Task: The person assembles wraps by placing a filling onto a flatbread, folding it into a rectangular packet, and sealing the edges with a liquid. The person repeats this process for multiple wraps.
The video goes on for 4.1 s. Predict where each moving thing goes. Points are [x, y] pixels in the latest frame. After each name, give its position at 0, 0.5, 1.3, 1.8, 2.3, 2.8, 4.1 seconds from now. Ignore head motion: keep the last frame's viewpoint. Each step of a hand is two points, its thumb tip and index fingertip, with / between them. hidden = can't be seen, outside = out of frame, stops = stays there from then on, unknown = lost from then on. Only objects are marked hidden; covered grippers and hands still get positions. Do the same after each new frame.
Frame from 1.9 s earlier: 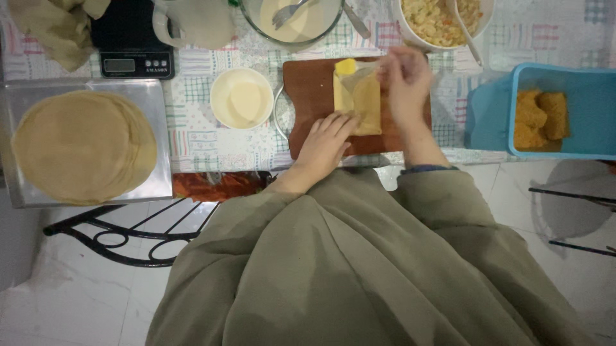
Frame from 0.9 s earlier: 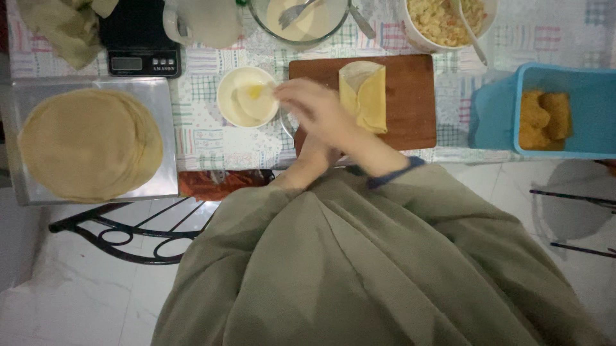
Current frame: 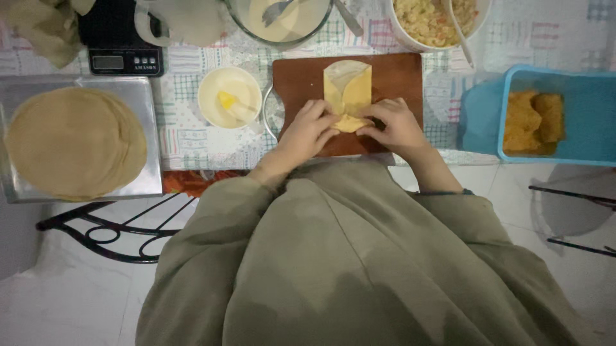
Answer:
folded filled wrap: [347, 98] [348, 92] [349, 80] [353, 73] [346, 59] [351, 78] [291, 27]
left hand: [335, 135]/[337, 121] [336, 103]/[337, 98] [342, 84]/[341, 75] [341, 86]/[347, 60] [346, 77]/[343, 36] [345, 91]/[344, 41] [185, 141]/[163, 122]
right hand: [358, 135]/[361, 115] [359, 110]/[361, 93] [360, 93]/[363, 76] [356, 85]/[357, 61] [355, 68]/[353, 44] [363, 95]/[349, 78] [290, 13]/outside

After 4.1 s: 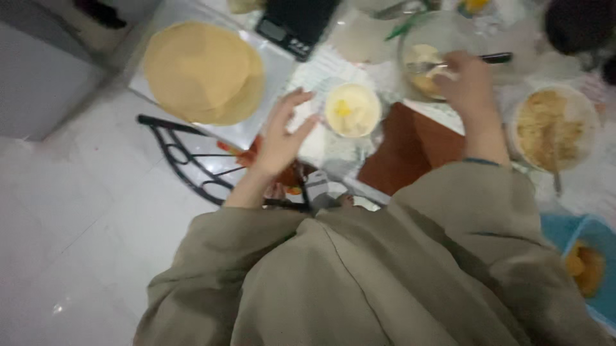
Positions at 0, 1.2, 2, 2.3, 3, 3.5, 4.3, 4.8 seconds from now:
thin round flatbread: [196, 70] [196, 70] [196, 70] [197, 67] [188, 63] [181, 63] [305, 123] [488, 151]
left hand: [314, 121]/[308, 97] [197, 57]/[190, 38] [239, 92]/[222, 50] [241, 106]/[234, 70] [226, 83]/[223, 75] [167, 45]/[163, 40] [302, 100]/[303, 81] [457, 158]/[476, 152]
right hand: [440, 75]/[447, 57] [227, 51]/[220, 30] [249, 56]/[246, 40] [246, 88]/[238, 74] [225, 63]/[222, 57] [193, 35]/[189, 25] [347, 123]/[352, 108] [499, 177]/[509, 169]

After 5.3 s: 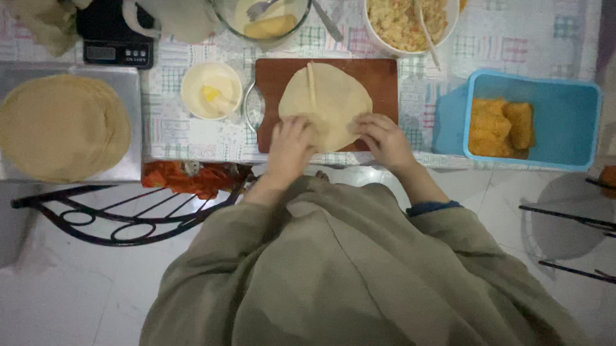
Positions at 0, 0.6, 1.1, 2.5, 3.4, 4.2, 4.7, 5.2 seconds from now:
thin round flatbread: [325, 106] [331, 78] [333, 97] [333, 102] stops
white plastic spoon: [427, 36] [427, 36] [427, 36] [431, 50] [399, 54] [414, 41] [392, 77] [344, 117]
spoonful of filling: hidden hidden hidden hidden hidden [409, 7] [377, 55] [325, 119]
left hand: [316, 152]/[314, 130] [295, 88]/[304, 77] [311, 135]/[317, 119] [316, 111]/[302, 81] [312, 113]/[300, 82] [312, 110]/[298, 81] [306, 110]/[298, 83] [297, 108]/[293, 83]
right hand: [362, 136]/[359, 130] [368, 66]/[365, 58] [370, 121]/[368, 113] [447, 66]/[444, 58] [407, 69]/[406, 63] [420, 62]/[419, 52] [416, 104]/[408, 94] [382, 130]/[370, 121]

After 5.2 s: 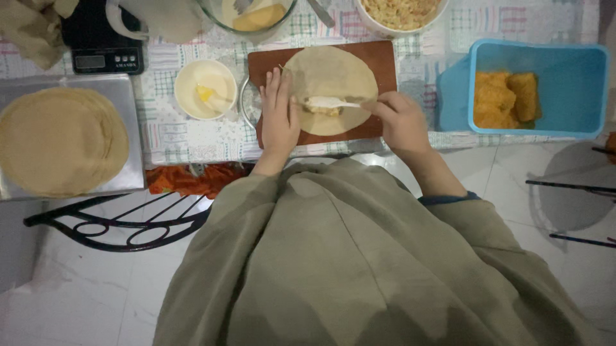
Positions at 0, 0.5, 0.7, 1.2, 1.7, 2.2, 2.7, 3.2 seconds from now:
white plastic spoon: [342, 104] [357, 106] [357, 109] [344, 90] [354, 90] [365, 97] [365, 125] [356, 123]
left hand: [293, 99]/[286, 74] [293, 106]/[295, 103] [292, 111]/[298, 107] [297, 130]/[305, 116] [310, 139]/[307, 118] [313, 136]/[310, 118] [315, 137]/[307, 112] [309, 143]/[306, 121]
right hand: [382, 113]/[369, 105] [389, 117]/[381, 109] [390, 118]/[381, 111] [378, 96]/[369, 90] [387, 99]/[378, 92] [393, 120]/[387, 110] [371, 160]/[375, 144] [363, 155]/[365, 144]

